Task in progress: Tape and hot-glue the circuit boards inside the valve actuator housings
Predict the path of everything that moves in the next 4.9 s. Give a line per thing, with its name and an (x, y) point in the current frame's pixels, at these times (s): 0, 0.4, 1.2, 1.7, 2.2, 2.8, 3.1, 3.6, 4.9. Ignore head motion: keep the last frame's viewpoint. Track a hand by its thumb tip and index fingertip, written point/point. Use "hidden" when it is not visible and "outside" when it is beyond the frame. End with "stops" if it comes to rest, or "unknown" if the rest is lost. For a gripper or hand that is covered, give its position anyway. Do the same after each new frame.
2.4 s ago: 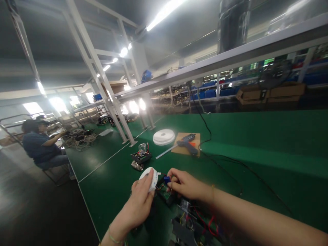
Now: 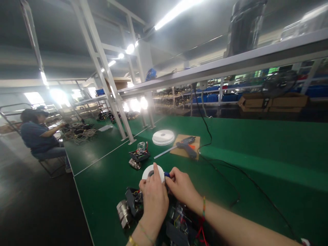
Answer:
small white tape roll: (153, 176) (132, 177) (118, 190) (117, 189) (111, 187) (107, 188) (111, 186) (111, 187) (114, 187)
valve actuator with wired circuit board housing: (136, 202) (136, 202) (136, 202) (136, 202) (136, 202) (143, 194) (144, 195) (143, 197) (143, 198)
small blue battery: (167, 175) (168, 174) hidden hidden (170, 192) (170, 191) (170, 190) (164, 205) (163, 205)
left hand: (159, 182)/(155, 165) (141, 184)/(129, 167) (125, 198)/(110, 182) (122, 194)/(109, 181) (117, 186)/(102, 179) (112, 187)/(97, 181) (114, 185)/(103, 179) (114, 185)/(104, 179) (115, 186)/(106, 179)
right hand: (167, 177)/(169, 180) (168, 177)/(169, 178) (169, 186)/(169, 190) (167, 190)/(167, 194) (169, 191)/(166, 188) (170, 194)/(165, 186) (170, 181)/(169, 180) (171, 201)/(171, 200) (166, 203)/(167, 201)

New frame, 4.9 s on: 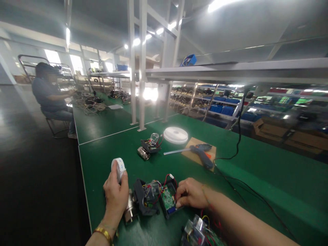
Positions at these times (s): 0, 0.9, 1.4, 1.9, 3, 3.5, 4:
small white tape roll: (119, 171) (112, 172) (107, 173) (110, 171) (111, 166) (122, 155) (119, 154)
valve actuator with wired circuit board housing: (150, 145) (146, 148) (131, 162) (135, 163) (138, 169) stops
left hand: (124, 171)/(115, 161) (116, 172)/(105, 164) (111, 170)/(101, 165) (114, 171)/(103, 164) (120, 167)/(116, 157) (119, 154)/(122, 147) outside
right hand: (176, 209)/(176, 206) (144, 152)/(147, 149) (133, 163)/(139, 163) (147, 157)/(149, 155) (164, 176)/(159, 173) (177, 173)/(170, 167) unknown

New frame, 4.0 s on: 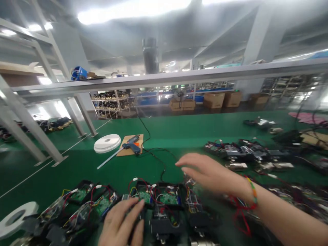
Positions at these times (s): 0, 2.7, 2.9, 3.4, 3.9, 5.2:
valve actuator with wired circuit board housing: (55, 208) (75, 192) (76, 192) stops
blue and orange hot glue gun: (132, 145) (100, 161) (98, 162) (97, 166) stops
left hand: (136, 221)/(141, 204) (77, 192)/(71, 205) (76, 192)/(71, 205) (73, 196)/(69, 205) (73, 197)/(68, 206) (76, 195)/(70, 205)
right hand: (183, 170)/(175, 168) (102, 165)/(99, 169) (99, 168)/(97, 173) (97, 173)/(97, 177) (95, 173)/(97, 177) (100, 173)/(100, 177)

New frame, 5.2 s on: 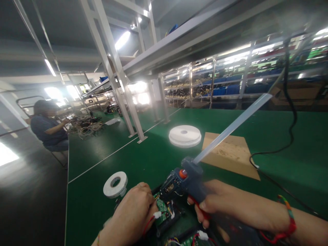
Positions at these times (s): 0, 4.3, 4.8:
valve actuator with wired circuit board housing: (186, 241) outside outside
valve actuator with wired circuit board housing: (161, 211) (143, 216) (143, 216)
left hand: (156, 204)/(151, 216) outside outside

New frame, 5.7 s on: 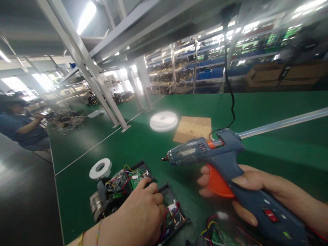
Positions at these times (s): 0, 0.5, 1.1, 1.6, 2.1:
valve actuator with wired circuit board housing: (165, 226) (160, 227) (160, 228) (162, 231) (161, 235)
left hand: (162, 218)/(159, 218) (161, 204)/(161, 206) (161, 202)/(163, 199) (168, 206)/(163, 209) (171, 212)/(166, 212)

